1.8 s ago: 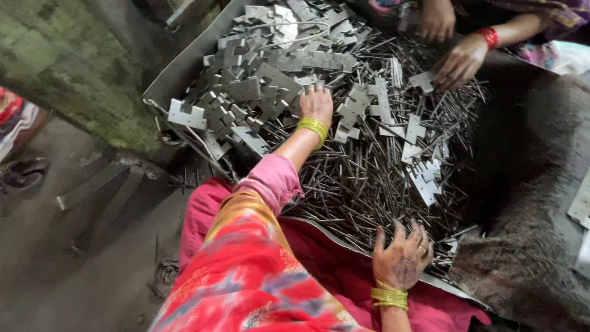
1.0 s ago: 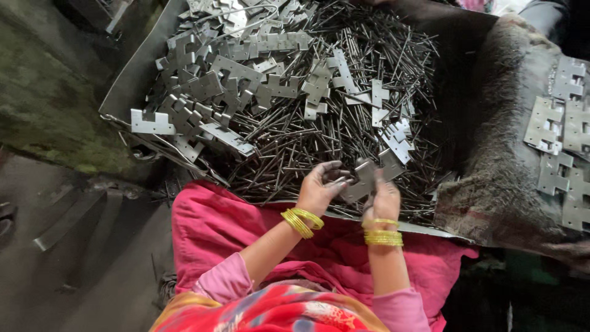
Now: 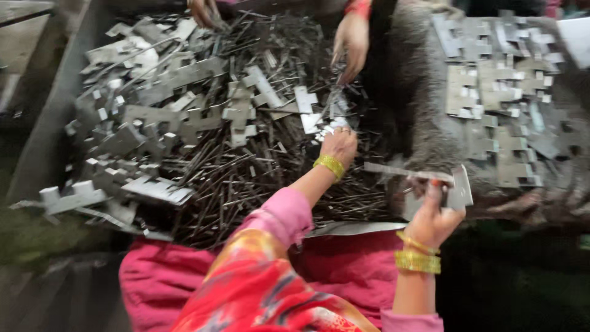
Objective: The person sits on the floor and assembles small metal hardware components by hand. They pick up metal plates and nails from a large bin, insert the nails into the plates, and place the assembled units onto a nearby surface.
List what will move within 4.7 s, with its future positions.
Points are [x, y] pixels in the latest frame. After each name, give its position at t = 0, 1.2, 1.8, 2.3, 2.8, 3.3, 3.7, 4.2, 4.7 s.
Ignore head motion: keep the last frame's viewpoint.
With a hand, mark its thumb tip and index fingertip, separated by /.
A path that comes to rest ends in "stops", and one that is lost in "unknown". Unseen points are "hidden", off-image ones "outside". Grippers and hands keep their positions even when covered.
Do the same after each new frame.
notched steel hinge plate: [442, 191] [314, 224] [301, 237] [506, 133] hidden hidden hidden hidden hidden
shiny steel hinge plate: [336, 128] [305, 216] [296, 234] [504, 129] hidden hidden hidden hidden hidden
notched steel hinge plate: [239, 104] [239, 104] [239, 104] [239, 104] [239, 104] [233, 140] [234, 158] stops
notched steel hinge plate: hidden hidden hidden hidden hidden [237, 146] [246, 158] stops
notched steel hinge plate: hidden hidden hidden hidden hidden hidden hidden [186, 114] [169, 133]
thin steel pin: [406, 172] [300, 210] hidden hidden hidden hidden hidden hidden hidden
left hand: [353, 147]/[350, 138] [288, 221]/[289, 211] [283, 238]/[290, 225] [296, 221]/[295, 200] [269, 163]/[264, 155] [246, 149]/[226, 145] [190, 139]/[190, 134] [188, 127]/[186, 117] [183, 152]/[187, 141]
right hand: [435, 178]/[440, 174] [334, 209]/[314, 199] [312, 237]/[309, 217] [467, 108]/[500, 102] [313, 211]/[324, 196] [324, 207]/[332, 197] [323, 213]/[331, 204] [326, 212]/[335, 205] [314, 204]/[303, 204]

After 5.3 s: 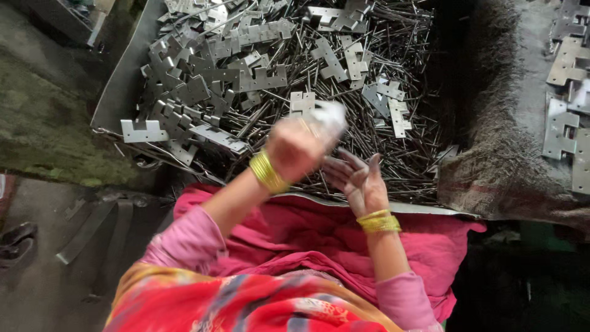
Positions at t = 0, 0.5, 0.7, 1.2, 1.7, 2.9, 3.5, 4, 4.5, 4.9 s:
notched steel hinge plate: [298, 104] [298, 104] [298, 104] [298, 104] [298, 104] [298, 104] [298, 104] [287, 112] stops
notched steel hinge plate: [309, 104] [309, 104] [309, 104] [309, 104] [309, 104] [309, 104] [309, 104] [293, 115] [299, 124] [299, 124]
notched steel hinge plate: [326, 120] [385, 126] [396, 122] [400, 169] [387, 165] [541, 101] hidden hidden hidden hidden
bluish steel hinge plate: [375, 100] [375, 100] [375, 100] [379, 75] [375, 170] [536, 105] hidden hidden hidden hidden
notched steel hinge plate: [265, 78] [265, 78] [265, 78] [265, 78] [265, 78] [265, 78] [265, 78] [265, 78] [268, 75] [361, 139]
thin steel pin: hidden hidden hidden [395, 169] [378, 159] hidden hidden hidden hidden hidden
left hand: [322, 135]/[328, 128] [343, 176]/[345, 166] [372, 106]/[373, 98] [388, 93]/[384, 96] [375, 186]/[372, 175] [369, 191]/[371, 174] [304, 177]/[305, 162] [295, 135]/[278, 127] [268, 68]/[267, 63] [350, 135]/[354, 129]
right hand: [378, 155]/[346, 157] [379, 132]/[385, 126] [387, 124]/[395, 125] [403, 158]/[390, 151] [383, 156]/[378, 152] [504, 101]/[540, 83] [367, 178]/[390, 156] [358, 179]/[373, 159] [365, 171]/[368, 156] [360, 140]/[355, 129]

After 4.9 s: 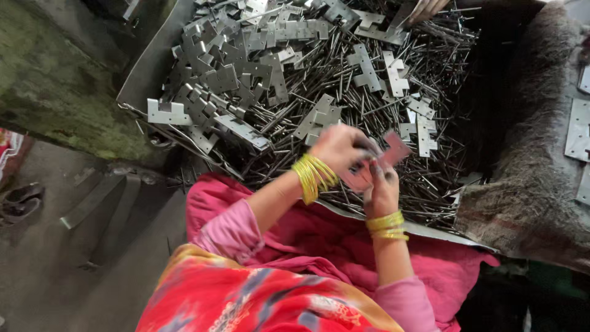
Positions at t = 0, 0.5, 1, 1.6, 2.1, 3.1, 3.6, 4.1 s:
notched steel hinge plate: [315, 116] [315, 116] [326, 119] [298, 118] [321, 128] [302, 118] [302, 118] [310, 105]
notched steel hinge plate: [378, 161] [368, 111] [385, 197] [375, 179] [356, 194] [372, 192] [387, 126] [428, 204]
thin steel pin: hidden hidden [379, 194] [366, 170] [377, 203] hidden hidden [418, 207]
left hand: [367, 155]/[372, 150] [295, 147]/[298, 129] [322, 122]/[316, 126] [354, 193]/[348, 183] [320, 129]/[315, 124] [352, 181]/[351, 158] [322, 184]/[325, 175] [316, 115]/[312, 100]
right hand: [376, 162]/[373, 149] [383, 113]/[380, 115] [382, 187]/[383, 174] [371, 179]/[369, 169] [367, 204]/[368, 193] [369, 189]/[359, 180] [395, 130]/[396, 134] [441, 190]/[438, 188]

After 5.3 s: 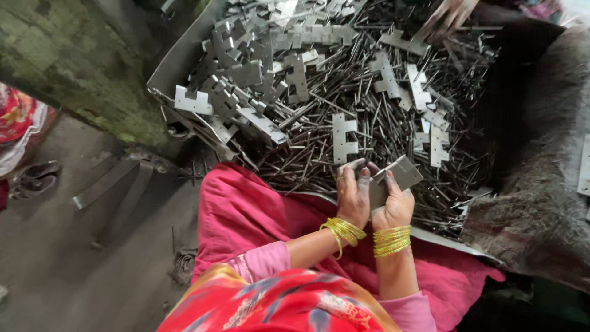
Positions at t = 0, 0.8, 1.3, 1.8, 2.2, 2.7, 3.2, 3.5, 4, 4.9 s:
notched steel hinge plate: [389, 179] [351, 194] [513, 171] [550, 160] outside hidden hidden hidden hidden hidden
notched steel hinge plate: [395, 182] [357, 199] [501, 176] [535, 165] outside hidden hidden hidden hidden hidden
notched steel hinge plate: [297, 77] [297, 77] [292, 73] [384, 135] [369, 209] [390, 175] [452, 151] [547, 238] [503, 251] [503, 260]
thin steel pin: hidden hidden hidden hidden hidden hidden hidden [516, 236] [486, 244] [485, 253]
left hand: [365, 170]/[361, 162] [345, 194]/[355, 184] [293, 103]/[290, 84] [362, 133]/[367, 126] [355, 195]/[359, 189] [377, 188]/[374, 165] [364, 186]/[366, 180] [443, 139]/[446, 136] [454, 133]/[459, 129] [427, 149]/[461, 143]
right hand: [388, 174]/[388, 168] [374, 203]/[377, 185] [504, 181]/[515, 179] [540, 172]/[553, 169] outside [395, 178]/[387, 170] [442, 158]/[451, 161] [536, 222]/[540, 217] [501, 242]/[495, 235] [500, 246]/[497, 239]

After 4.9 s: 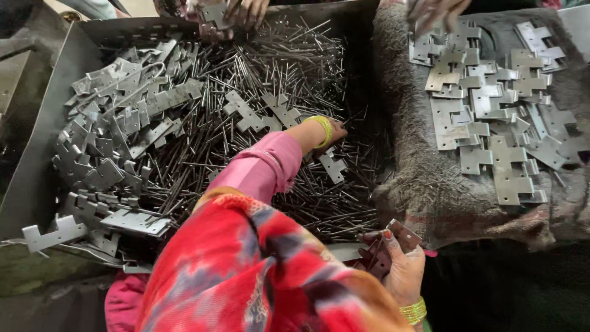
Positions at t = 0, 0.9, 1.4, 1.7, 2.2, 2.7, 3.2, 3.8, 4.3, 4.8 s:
notched steel hinge plate: [389, 247] [386, 251] [386, 244] [383, 241] [378, 242] [280, 257] [285, 296] [272, 284] [281, 276] [287, 268]
notched steel hinge plate: hidden hidden hidden hidden hidden [187, 190] [191, 198] [215, 239] [273, 273] [279, 266]
thin steel pin: [380, 243] [378, 250] [381, 238] [377, 239] [371, 241] [275, 258] [281, 296] [266, 284] [269, 271] hidden
left hand: [314, 156]/[340, 134] [243, 135]/[226, 122] [324, 128]/[318, 122] [328, 122]/[320, 110] [251, 165]/[252, 153] [185, 194]/[180, 185] [203, 196]/[194, 187] [205, 253]/[212, 248] [258, 291]/[252, 270] [266, 281]/[252, 255]
right hand: [386, 232]/[386, 223] [391, 228]/[390, 226] [388, 225]/[390, 220] [386, 222]/[386, 218] [383, 223]/[377, 218] [283, 239]/[274, 233] [289, 277]/[277, 271] [280, 264]/[264, 259] [277, 264]/[274, 249] [283, 266]/[282, 244]

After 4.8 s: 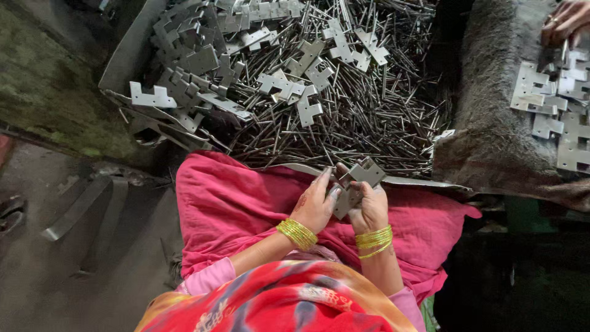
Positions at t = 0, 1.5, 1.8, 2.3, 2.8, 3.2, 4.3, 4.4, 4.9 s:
notched steel hinge plate: [359, 187] [386, 186] [383, 182] [382, 182] [447, 155] outside hidden hidden hidden
notched steel hinge plate: [351, 184] [389, 184] [387, 180] [386, 180] [452, 153] outside hidden hidden hidden
left hand: [338, 191]/[329, 167] [288, 141]/[271, 121] [287, 142]/[276, 121] [286, 142]/[273, 125] [283, 139]/[272, 122] [286, 146]/[278, 129] [243, 118]/[251, 113] [244, 117]/[246, 122] [270, 118]/[261, 102]
right hand: [354, 184]/[357, 166] [385, 191]/[392, 181] [384, 189]/[389, 180] [382, 189]/[386, 180] [449, 170]/[455, 159] [565, 99]/[586, 100] [359, 164]/[362, 158] [359, 165]/[363, 158] [369, 164]/[369, 160]

